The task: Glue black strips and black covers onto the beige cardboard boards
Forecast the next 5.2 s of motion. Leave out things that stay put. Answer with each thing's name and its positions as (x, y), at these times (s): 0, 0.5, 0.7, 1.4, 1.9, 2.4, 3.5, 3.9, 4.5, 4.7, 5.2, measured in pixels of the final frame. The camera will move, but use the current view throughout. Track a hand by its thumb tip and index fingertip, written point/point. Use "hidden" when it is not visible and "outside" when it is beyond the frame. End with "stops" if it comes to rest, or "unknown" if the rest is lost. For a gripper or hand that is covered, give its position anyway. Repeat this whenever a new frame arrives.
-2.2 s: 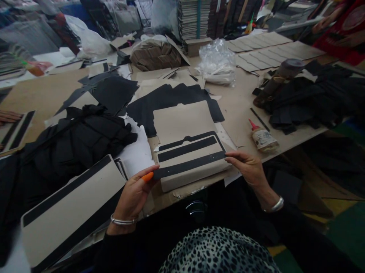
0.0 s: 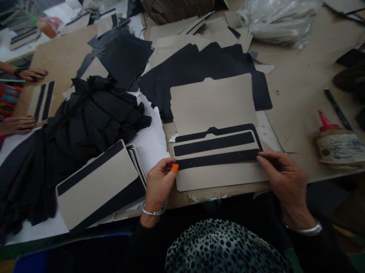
black strip: (217, 159) (217, 158) (217, 158) (218, 158) (219, 158) (219, 156) (229, 153) (228, 154) (221, 161) stops
left hand: (178, 167)/(177, 161) (178, 167)/(177, 161) (178, 167)/(178, 161) (178, 168)/(178, 162) (179, 172)/(184, 164) (188, 174)/(193, 162) (187, 173)/(194, 161) (186, 173)/(193, 162) stops
right hand: (259, 158)/(259, 155) (258, 158)/(259, 155) (258, 158)/(259, 155) (258, 157)/(258, 155) (258, 158)/(258, 155) (259, 156)/(257, 155) (259, 155)/(256, 153) (259, 155)/(255, 153) (259, 160)/(246, 153) (258, 165)/(246, 155) (253, 165)/(242, 154)

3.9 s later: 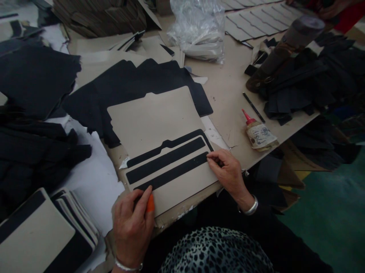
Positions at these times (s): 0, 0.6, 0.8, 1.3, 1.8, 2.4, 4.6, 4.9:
black strip: (174, 173) (173, 173) (174, 171) (175, 171) (179, 170) (177, 170) (183, 169) (183, 169)
left hand: (148, 202)/(151, 187) (149, 202)/(151, 188) (150, 202)/(150, 189) (149, 202)/(151, 189) (150, 204)/(151, 190) (146, 208)/(150, 192) (154, 228)/(148, 213) outside
right hand: (211, 159)/(208, 158) (211, 165)/(200, 161) (211, 169)/(200, 163) stops

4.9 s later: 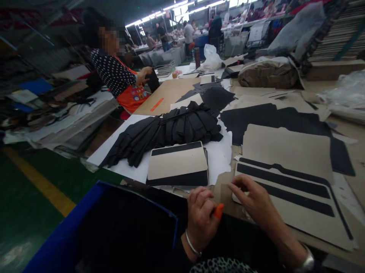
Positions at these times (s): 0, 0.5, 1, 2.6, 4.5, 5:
beige cardboard board with black stripe: (177, 162) (179, 163) (177, 162) (163, 190) (182, 168) (182, 168)
left hand: (215, 205)/(216, 208) (152, 174)/(149, 169) (150, 175)/(146, 169) (128, 191)/(123, 184) unknown
right hand: (231, 184)/(232, 186) (204, 170)/(206, 165) (203, 168)/(204, 164) (201, 217)/(194, 192) (331, 135)/(332, 145) unknown

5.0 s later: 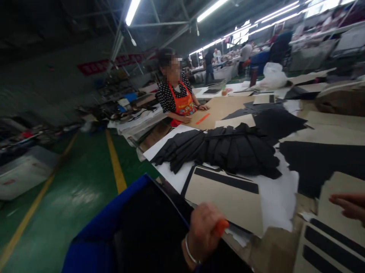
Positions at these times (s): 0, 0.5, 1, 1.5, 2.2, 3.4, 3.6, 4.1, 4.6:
black strip: hidden hidden (180, 155) (219, 234) (227, 209) (222, 190) stops
left hand: (221, 221)/(223, 218) (178, 159)/(177, 158) (173, 158)/(170, 157) (184, 245)/(174, 236) (194, 204)/(191, 192) (194, 181)/(195, 173) stops

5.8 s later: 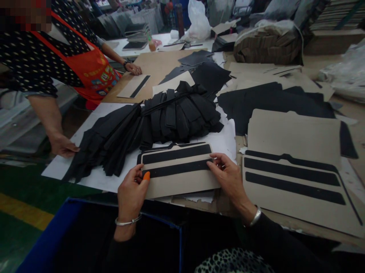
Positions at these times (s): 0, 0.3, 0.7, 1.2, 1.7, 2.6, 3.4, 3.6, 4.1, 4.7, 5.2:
left hand: (147, 175)/(143, 165) (147, 174)/(143, 164) (148, 174)/(143, 164) (146, 178)/(144, 167) (145, 179)/(144, 168) (146, 191)/(154, 172) (148, 191)/(159, 174) (148, 191)/(158, 173) (148, 192)/(159, 172) (147, 193)/(154, 172) (180, 201)/(166, 176)
right hand: (210, 162)/(210, 156) (210, 162)/(211, 156) (210, 163)/(211, 156) (208, 165)/(205, 158) (210, 171)/(197, 167) (209, 175)/(196, 167) (218, 174)/(205, 164) (210, 178)/(204, 165) (202, 181)/(200, 166) (203, 181)/(202, 167) (189, 195)/(187, 172)

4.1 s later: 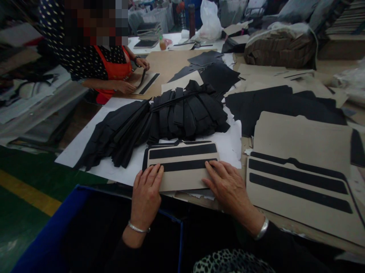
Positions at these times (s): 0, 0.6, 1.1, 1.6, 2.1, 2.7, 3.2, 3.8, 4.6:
beige cardboard board with black stripe: (184, 168) (184, 168) (184, 168) (184, 168) (184, 168) (186, 170) (187, 171) (186, 171) (285, 232)
black strip: (184, 165) (185, 167) (185, 167) (185, 167) (185, 167) (188, 168) (186, 170) (186, 172) (290, 234)
left hand: (154, 185)/(165, 167) (153, 185)/(161, 166) (184, 196)/(172, 170) (184, 196)/(174, 171) (181, 191)/(174, 170) (179, 191)/(167, 171) (151, 188)/(148, 178) (149, 188)/(145, 186) (256, 244)/(231, 207)
right hand: (206, 178)/(205, 164) (207, 178)/(207, 165) (193, 190)/(193, 169) (195, 190)/(194, 169) (194, 191)/(194, 168) (225, 176)/(226, 160) (223, 182)/(220, 170) (219, 182)/(213, 169) outside/(324, 229)

